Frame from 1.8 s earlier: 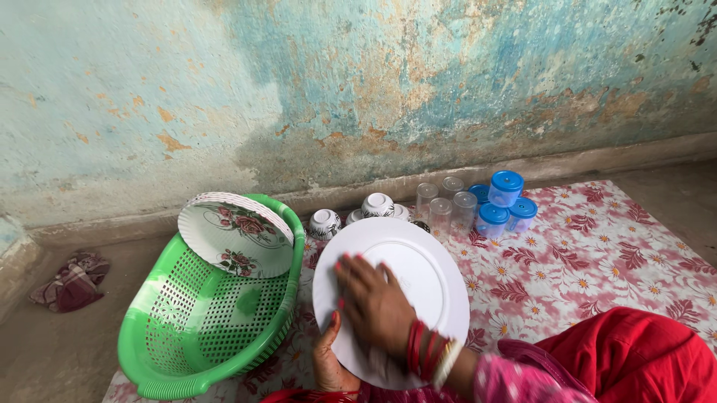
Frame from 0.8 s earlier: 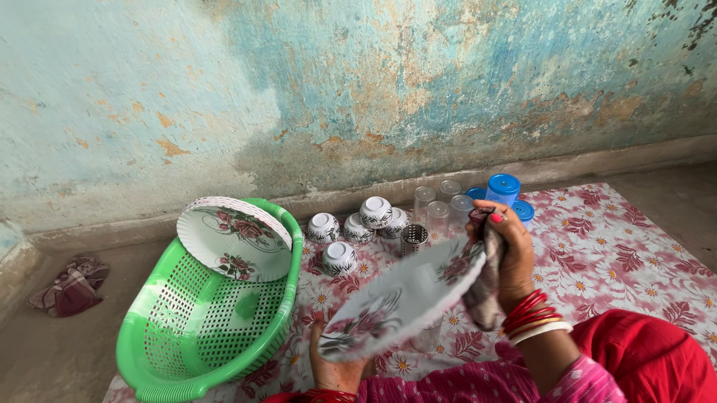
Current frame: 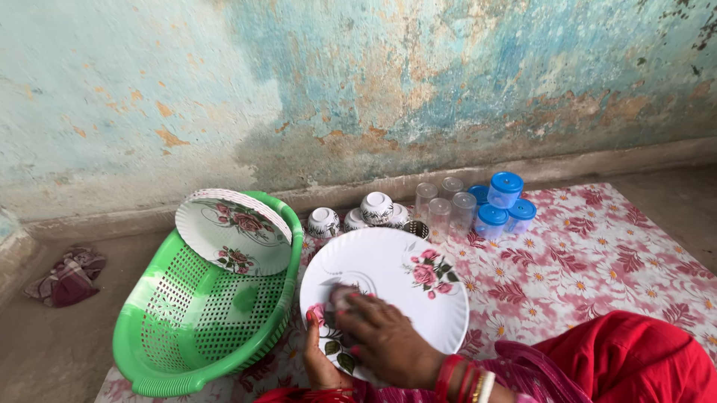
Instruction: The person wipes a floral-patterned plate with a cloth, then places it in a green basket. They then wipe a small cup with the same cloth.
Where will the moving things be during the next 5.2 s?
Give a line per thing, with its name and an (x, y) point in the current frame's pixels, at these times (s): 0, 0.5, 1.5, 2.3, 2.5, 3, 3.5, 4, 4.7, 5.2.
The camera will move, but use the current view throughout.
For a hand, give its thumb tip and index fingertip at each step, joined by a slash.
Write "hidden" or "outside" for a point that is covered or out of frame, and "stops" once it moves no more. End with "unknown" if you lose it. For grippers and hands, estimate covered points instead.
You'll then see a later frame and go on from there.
white plate with rose pattern: (384, 307) (387, 306) (392, 312) (402, 317) (402, 316) (393, 309) (422, 324) (391, 311) (408, 315) (411, 320)
maroon checked cloth: (345, 305) (389, 244) (402, 244) (332, 260) (361, 240) (435, 282) (424, 257) (415, 253) (466, 303) (464, 299)
left hand: (309, 314)/(336, 299) (316, 319)/(331, 304) (321, 317)/(341, 303) (327, 316)/(346, 303) (329, 316)/(343, 306) (330, 317)/(337, 304) (345, 316)/(356, 307) (312, 319)/(335, 308) (341, 314)/(355, 320) (341, 318)/(351, 320)
right hand: (360, 350)/(345, 314) (382, 270)/(382, 240) (389, 264)/(394, 234) (330, 299)/(322, 262) (356, 265)/(355, 231) (431, 261)/(448, 251) (400, 243)/(397, 217) (400, 238)/(404, 213) (457, 282)/(467, 264) (455, 277)/(459, 251)

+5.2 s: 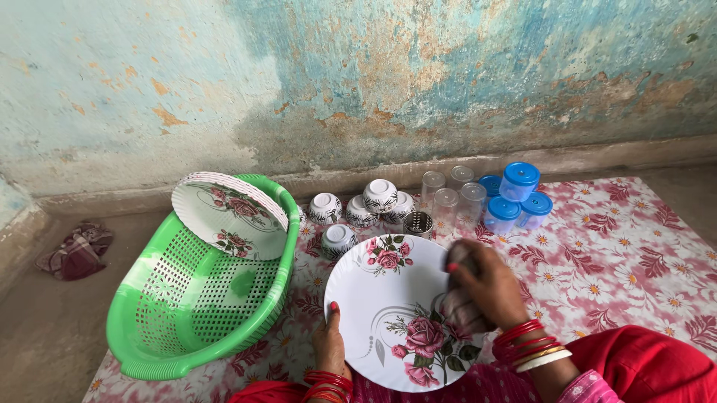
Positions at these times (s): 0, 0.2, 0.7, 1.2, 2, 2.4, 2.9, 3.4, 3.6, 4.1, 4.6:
maroon checked cloth: (462, 297) (422, 275) (334, 279) (411, 250) (343, 272) (389, 240) (433, 283) (344, 295) (341, 267) (406, 241) (427, 281)
right hand: (453, 273)/(461, 245) (417, 321)/(412, 277) (340, 327)/(330, 290) (399, 281)/(410, 250) (340, 317)/(336, 282) (378, 270)/(381, 240) (411, 322)/(420, 285) (341, 347)/(334, 309) (336, 309)/(332, 275) (391, 273)/(396, 244) (409, 320)/(415, 284)

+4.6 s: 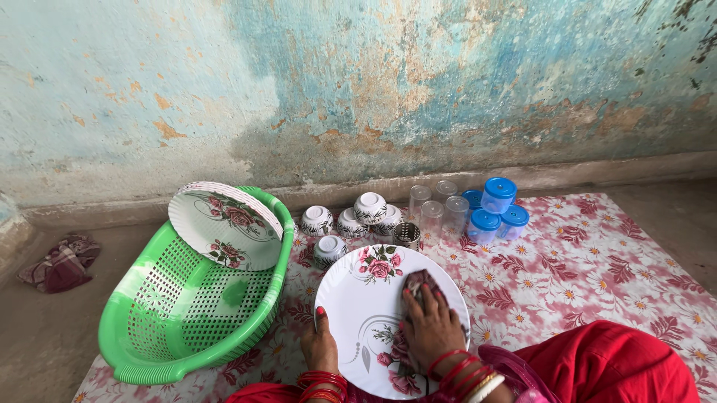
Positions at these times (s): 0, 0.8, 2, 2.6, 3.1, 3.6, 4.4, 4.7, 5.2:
white plate with rose pattern: (392, 321) (392, 321) (388, 320) (392, 319) (395, 324) (402, 324) (406, 335) (403, 336) (397, 327)
maroon checked cloth: (419, 288) (340, 262) (364, 302) (371, 253) (393, 291) (383, 296) (338, 292) (375, 257) (417, 283)
left hand: (319, 308)/(328, 314) (320, 309)/(325, 312) (316, 310)/(322, 316) (318, 308)/(330, 319) (323, 310)/(317, 300) (313, 307)/(324, 313) (326, 304)/(332, 310) stops
right hand: (403, 325)/(408, 290) (336, 300)/(334, 270) (358, 353)/(353, 315) (359, 285)/(360, 259) (388, 337)/(385, 302) (403, 324)/(385, 314) (354, 326)/(338, 307) (371, 285)/(368, 257) (406, 310)/(410, 280)

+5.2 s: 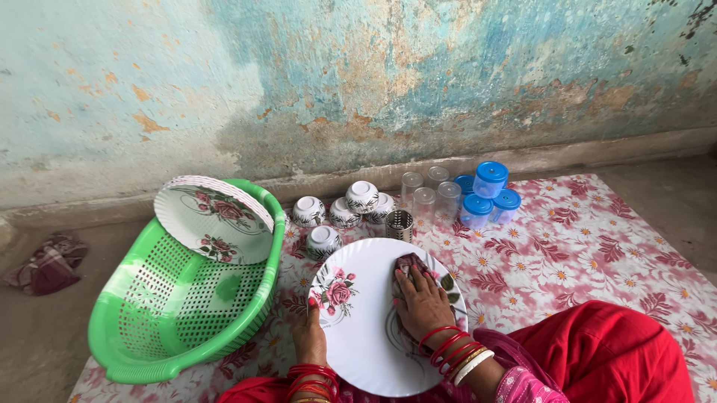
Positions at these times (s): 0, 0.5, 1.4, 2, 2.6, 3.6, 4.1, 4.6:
maroon checked cloth: (408, 272) (345, 290) (404, 267) (322, 289) (383, 243) (319, 291) (362, 241) (394, 264)
left hand: (312, 301)/(321, 303) (307, 300)/(317, 302) (308, 299)/(316, 303) (308, 303)/(315, 300) (309, 300)/(317, 305) (307, 302)/(317, 300) (309, 300)/(320, 303) (343, 304)/(305, 280)
right hand: (397, 300)/(400, 269) (352, 330)/(344, 299) (393, 295)/(399, 265) (325, 333)/(318, 298) (372, 270)/(377, 243) (321, 332)/(315, 299) (356, 266)/(356, 240) (387, 298)/(388, 266)

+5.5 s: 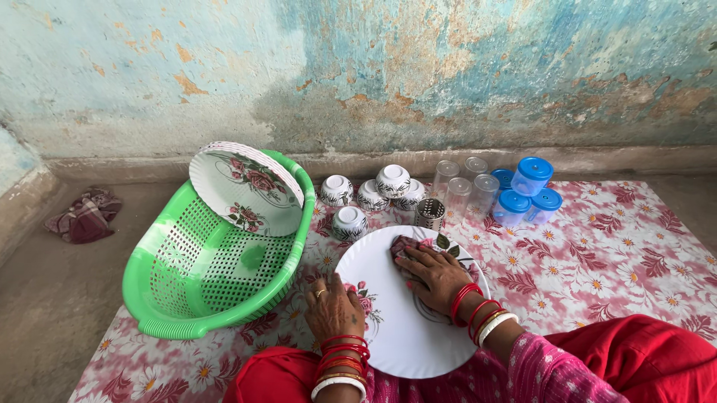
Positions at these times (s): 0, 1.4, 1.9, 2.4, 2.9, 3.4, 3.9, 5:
white plate with rose pattern: (412, 302) (413, 306) (415, 301) (413, 300) (408, 292) (449, 268) (443, 261) (409, 283)
maroon checked cloth: (404, 253) (439, 277) (370, 249) (447, 245) (464, 276) (485, 273) (514, 261) (443, 229)
left hand: (349, 293)/(331, 278) (337, 278)/(337, 285) (340, 279)/(341, 289) (337, 281)/(339, 288) (326, 273)/(320, 257) (444, 273)/(399, 210) (435, 314)/(430, 303) (354, 278)/(368, 285)
right hand: (411, 286)/(400, 258) (424, 307)/(435, 273) (366, 283)/(366, 252) (439, 276)/(440, 245) (458, 268)/(457, 238) (466, 264)/(448, 250) (481, 237)/(464, 220) (447, 192)/(458, 178)

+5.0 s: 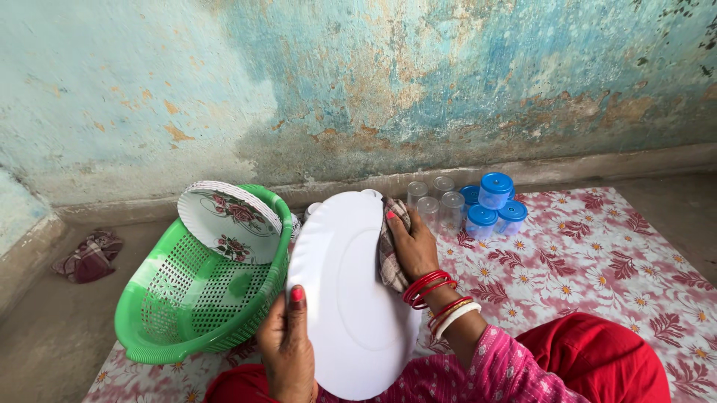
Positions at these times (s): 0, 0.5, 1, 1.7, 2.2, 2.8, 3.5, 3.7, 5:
white plate with rose pattern: (354, 296) (362, 295) (364, 297) (354, 295) (352, 295) (347, 299) (367, 278) (376, 290) (381, 316)
maroon checked cloth: (391, 246) (384, 233) (401, 229) (414, 250) (410, 239) (343, 300) (451, 255) (466, 255) (315, 293)
left hand: (296, 292)/(311, 298) (323, 296)/(327, 314) (331, 300)/(336, 293) (315, 306)/(318, 292) (286, 304)/(298, 298) (282, 305)/(298, 299) (258, 308)/(285, 293) (275, 308)/(300, 297) (302, 297)/(318, 303)
right hand: (390, 213)/(403, 200) (379, 209)/(388, 191) (386, 209)/(393, 187) (407, 214)/(405, 206) (398, 203)/(404, 194) (334, 289)/(350, 246) (471, 220)/(453, 213) (490, 215)/(476, 210) (325, 332)/(308, 308)

